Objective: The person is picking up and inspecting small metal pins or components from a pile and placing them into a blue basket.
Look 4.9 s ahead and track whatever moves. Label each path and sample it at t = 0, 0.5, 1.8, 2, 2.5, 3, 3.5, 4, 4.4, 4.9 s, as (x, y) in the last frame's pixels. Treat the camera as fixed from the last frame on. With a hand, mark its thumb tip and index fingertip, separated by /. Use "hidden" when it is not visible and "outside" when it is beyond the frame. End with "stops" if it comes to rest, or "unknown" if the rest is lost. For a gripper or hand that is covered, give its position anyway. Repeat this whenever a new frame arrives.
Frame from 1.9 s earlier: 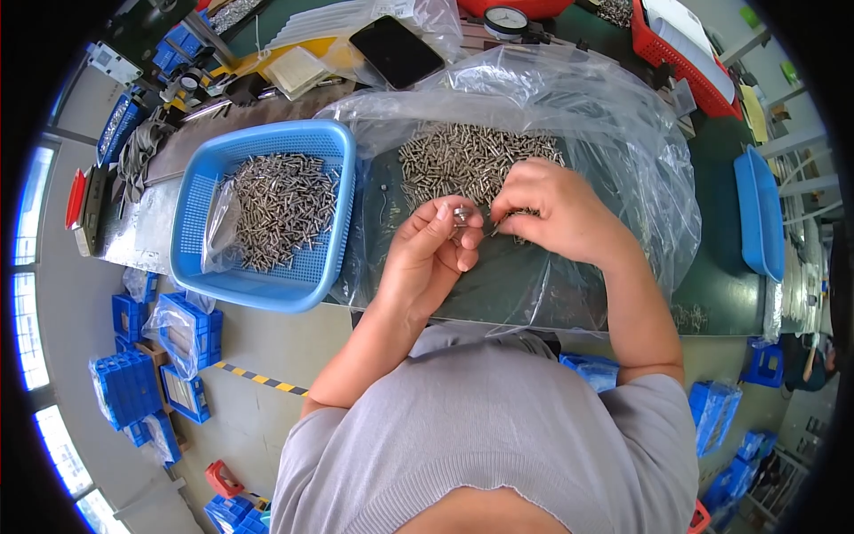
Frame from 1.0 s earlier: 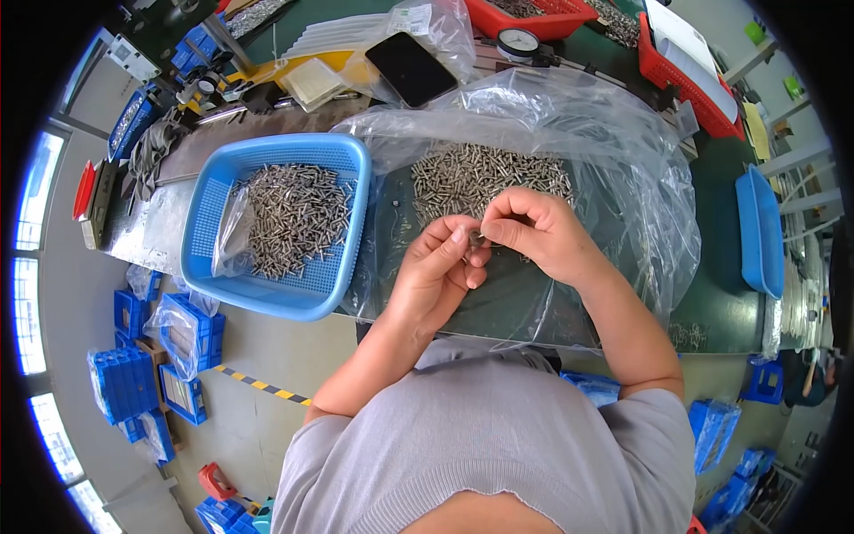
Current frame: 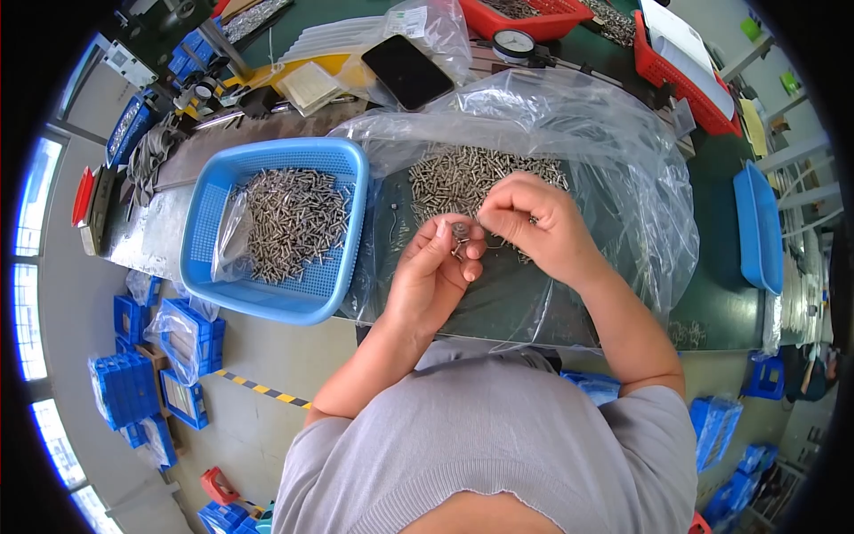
small metal pin: hidden hidden hidden hidden (476, 222) (474, 224) (464, 235) (461, 245) hidden hidden
left hand: (441, 222)/(465, 222) (432, 225)/(457, 219) (443, 226)/(465, 224) (438, 226)/(462, 220) (438, 226)/(460, 221) (443, 230)/(465, 225) (449, 232)/(471, 228) (443, 226)/(467, 225) (422, 225)/(450, 218) (429, 228)/(455, 222)
right hand: (488, 227)/(492, 216) (492, 225)/(489, 217) (486, 235)/(491, 224) (505, 220)/(506, 210) (488, 227)/(493, 216) (486, 220)/(485, 224) (477, 242)/(477, 235) (479, 243)/(481, 230) (487, 222)/(481, 207) (492, 222)/(494, 212)

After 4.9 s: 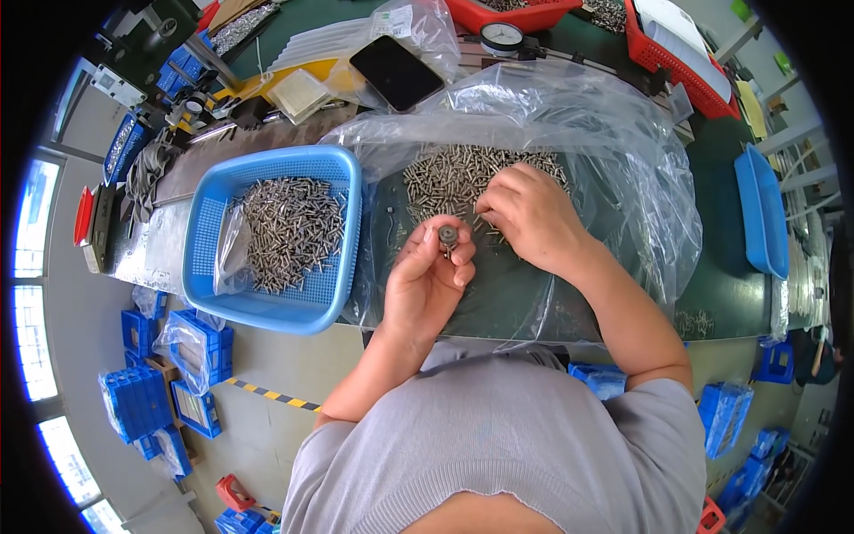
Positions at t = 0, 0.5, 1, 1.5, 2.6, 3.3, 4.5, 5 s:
small metal pin: (476, 218) (474, 220) (463, 232) (465, 222) hidden hidden hidden hidden
small metal pin: hidden hidden hidden hidden (460, 219) (459, 236) hidden hidden
left hand: (425, 230)/(452, 223) (432, 231)/(455, 225) (441, 233)/(459, 227) (439, 231)/(459, 230) (419, 229)/(443, 218) (445, 234)/(460, 233) (432, 228)/(453, 227) (444, 230)/(459, 231)
right hand: (490, 220)/(491, 210) (487, 216)/(483, 213) (470, 231)/(472, 227) (479, 232)/(474, 218) (480, 225)/(481, 215) (466, 244)/(472, 233) (487, 220)/(489, 215) (485, 230)/(482, 226)

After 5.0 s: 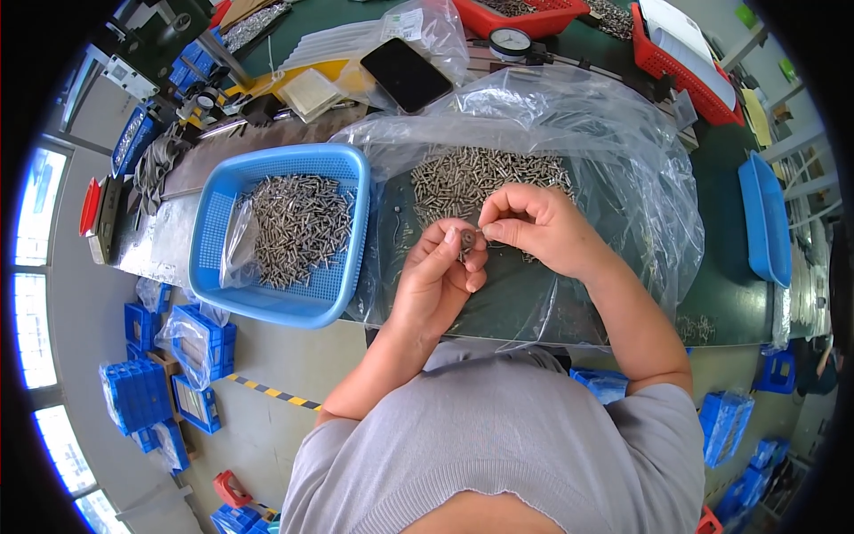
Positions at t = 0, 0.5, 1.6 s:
right hand: (490, 231)/(488, 227) (483, 232)/(487, 232) (508, 231)/(507, 218)

